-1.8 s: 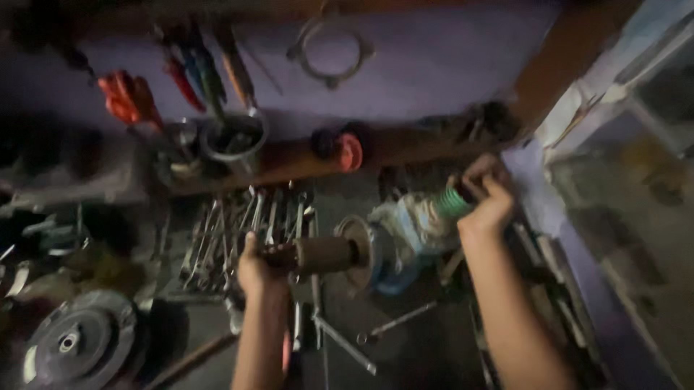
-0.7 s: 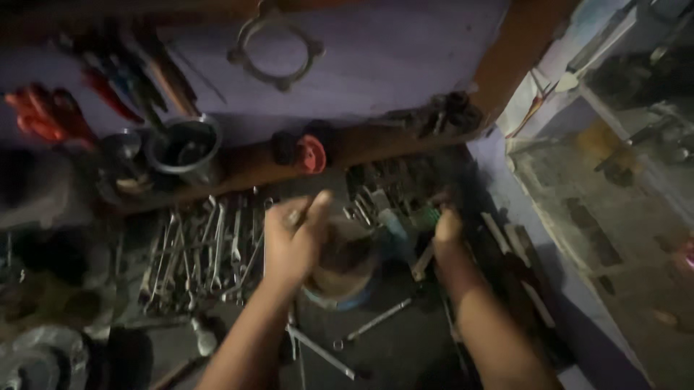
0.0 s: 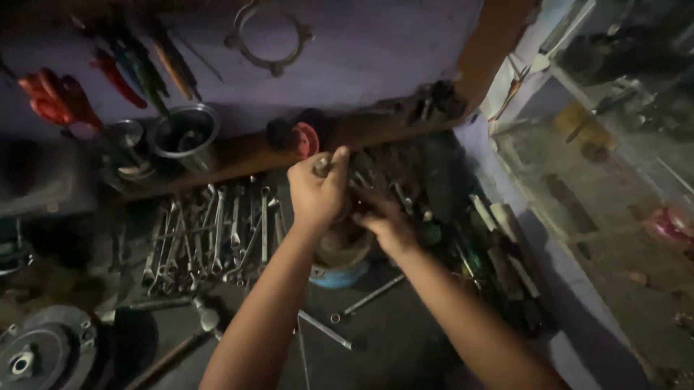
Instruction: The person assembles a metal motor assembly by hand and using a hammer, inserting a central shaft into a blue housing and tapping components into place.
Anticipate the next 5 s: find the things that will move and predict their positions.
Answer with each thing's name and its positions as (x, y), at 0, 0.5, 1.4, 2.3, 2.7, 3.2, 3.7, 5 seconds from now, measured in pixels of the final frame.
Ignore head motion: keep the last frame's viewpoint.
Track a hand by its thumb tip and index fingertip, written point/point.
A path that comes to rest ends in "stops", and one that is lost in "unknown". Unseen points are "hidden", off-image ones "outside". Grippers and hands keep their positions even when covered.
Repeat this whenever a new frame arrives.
blue motor housing with metal shaft: (342, 241) (342, 239) (345, 240) (340, 247) (326, 242) (319, 233) (314, 234) (313, 239)
left hand: (345, 146)/(334, 176) (356, 152)/(338, 179) (361, 155)/(343, 177) (297, 195)/(298, 227) (308, 162)/(304, 189) (317, 141)/(318, 156) (315, 144)/(311, 156) (318, 156)/(308, 163)
right hand: (356, 217)/(349, 189) (367, 237)/(355, 187) (352, 250)/(350, 182) (351, 246)/(342, 230) (341, 220)/(317, 212) (328, 195)/(318, 182) (318, 248)/(317, 194) (332, 181)/(331, 176)

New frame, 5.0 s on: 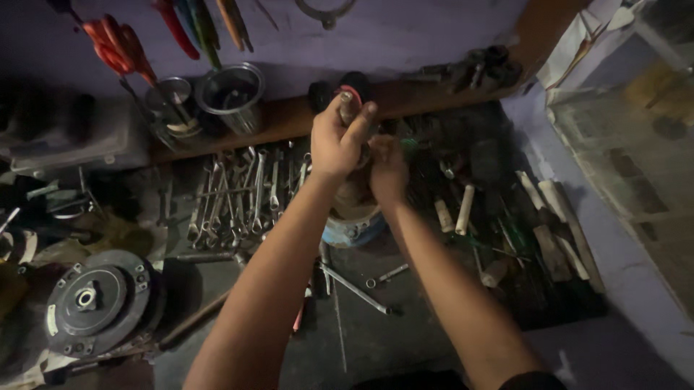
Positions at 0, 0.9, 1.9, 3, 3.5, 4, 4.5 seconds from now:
blue motor housing with metal shaft: (354, 198) (362, 184) (345, 201) (346, 195) (347, 197) (349, 198) (351, 201)
left hand: (370, 108)/(357, 116) (373, 99)/(363, 107) (365, 134)/(352, 145) (364, 115)/(351, 127) (361, 115)/(350, 125) (364, 113)/(352, 123) (367, 113)/(355, 122)
right hand: (375, 144)/(373, 139) (375, 154)/(371, 145) (376, 163)/(359, 155) (349, 186)/(362, 147) (363, 180)/(366, 151) (349, 177)/(360, 142) (336, 191)/(354, 146)

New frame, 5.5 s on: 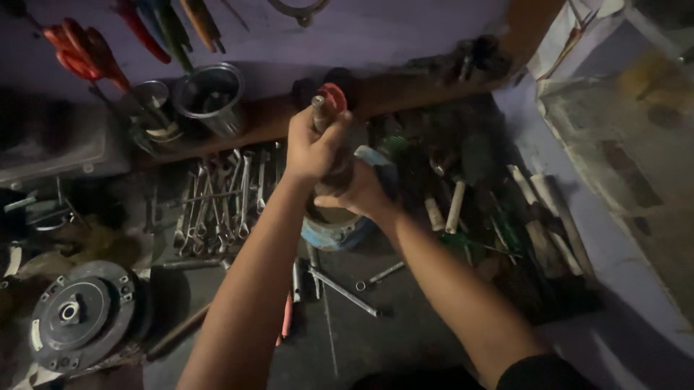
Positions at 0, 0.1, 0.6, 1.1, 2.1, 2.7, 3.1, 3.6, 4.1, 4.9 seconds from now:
hammer with pale wooden handle: (455, 204) (455, 204) (455, 204) (455, 204) (455, 204) (455, 204) (455, 204) (455, 204) (452, 191) (392, 197)
left hand: (345, 116)/(337, 125) (341, 109)/(332, 119) (352, 98)/(327, 123) (343, 95)/(323, 122) (346, 99)/(333, 126) (345, 104)/(319, 125) (352, 90)/(335, 113) (360, 103)/(328, 119) (351, 107)/(327, 123) (348, 84)/(334, 104)
right hand: (317, 203)/(328, 161) (319, 201)/(330, 163) (317, 199)/(328, 156) (316, 203)/(332, 158) (315, 203)/(331, 156) (312, 203)/(328, 156) (316, 197)/(331, 157) (316, 201)/(331, 154) (417, 207)/(432, 170) (402, 200)/(383, 219)

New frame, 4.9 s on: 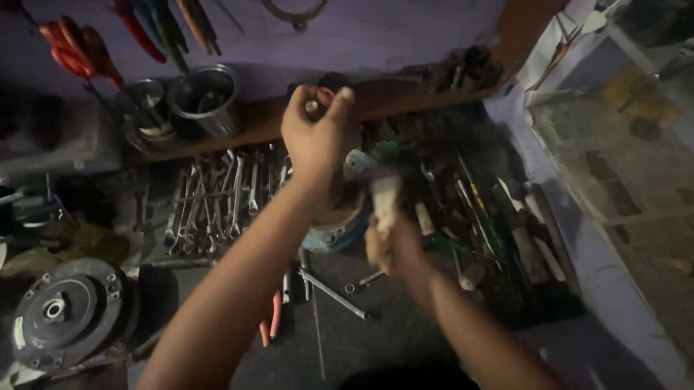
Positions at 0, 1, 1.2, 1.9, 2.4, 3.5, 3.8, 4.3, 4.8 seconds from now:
blue motor housing with metal shaft: (338, 206) (325, 200) (335, 204) (326, 202) (327, 200) (325, 198) (331, 202) (327, 195) (321, 195)
hammer with pale wooden handle: (385, 203) (423, 191) (414, 189) (424, 194) (533, 196) (552, 197) (383, 206) (441, 230) (445, 226)
left hand: (344, 92)/(330, 110) (343, 119)/(321, 134) (339, 110)/(328, 125) (348, 115)/(319, 130) (351, 124)/(319, 135) (334, 118)/(320, 106) (341, 114)/(320, 109) (338, 101)/(323, 115) (331, 84)/(322, 95)
right hand: (395, 206)/(377, 224) (424, 193)/(397, 206) (420, 187)/(400, 208) (425, 193)/(408, 204) (519, 184)/(522, 198) (540, 172)/(543, 193) (372, 242)/(383, 242) (429, 248)/(426, 250) (434, 241)/(432, 245)

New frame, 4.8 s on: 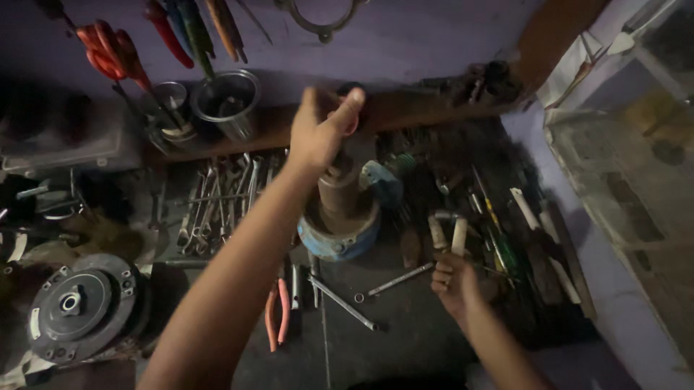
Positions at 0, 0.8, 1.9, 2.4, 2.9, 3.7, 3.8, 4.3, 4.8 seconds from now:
blue motor housing with metal shaft: (339, 203) (359, 212) (354, 217) (342, 207) (344, 207) (349, 203) (349, 203) (340, 209) (345, 207)
hammer with pale wooden handle: (459, 239) (399, 222) (426, 227) (500, 211) (415, 198) (556, 182) (496, 195) (492, 190) (409, 205)
left hand: (357, 95)/(346, 104) (375, 124)/(345, 118) (372, 132)/(342, 128) (311, 89)/(323, 109) (320, 102)/(322, 108) (288, 96)/(311, 112) (286, 95)/(308, 109) (317, 80)/(333, 129) (288, 90)/(315, 107)
right hand: (447, 254)/(445, 257) (398, 243)/(401, 246) (415, 255)/(416, 250) (484, 221)/(485, 224) (423, 218)/(411, 235) (547, 207)/(510, 202) (488, 213)/(458, 207) (498, 218)/(470, 219) (415, 238)/(417, 227)

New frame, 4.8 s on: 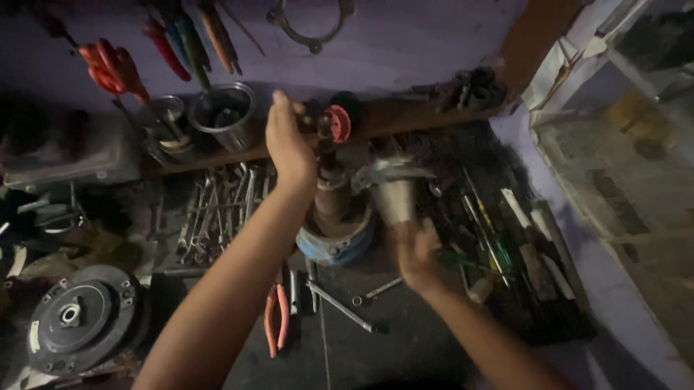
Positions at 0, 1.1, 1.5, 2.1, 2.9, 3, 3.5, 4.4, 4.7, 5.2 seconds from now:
blue motor housing with metal shaft: (335, 207) (337, 202) (335, 204) (337, 207) (335, 198) (335, 198) (334, 209) (332, 199) (341, 204) (357, 212)
hammer with pale wooden handle: (397, 204) (387, 218) (477, 209) (386, 222) (518, 188) (525, 197) (424, 212) (447, 14) (416, 107) (596, 180)
left hand: (276, 95)/(302, 112) (305, 107)/(311, 111) (304, 98)/(330, 135) (300, 117)/(311, 122) (277, 107)/(302, 123) (276, 108)/(297, 123) (331, 103)/(333, 128) (223, 115)/(263, 122) (278, 116)/(310, 111) (330, 112)/(326, 120)
right hand: (403, 234)/(405, 224) (390, 235)/(384, 249) (475, 220)/(468, 232) (386, 243)/(381, 249) (506, 201)/(495, 212) (499, 199)/(492, 213) (419, 231)/(412, 244) (464, 46)/(444, 96) (451, 123)/(446, 159) (583, 241)/(575, 229)

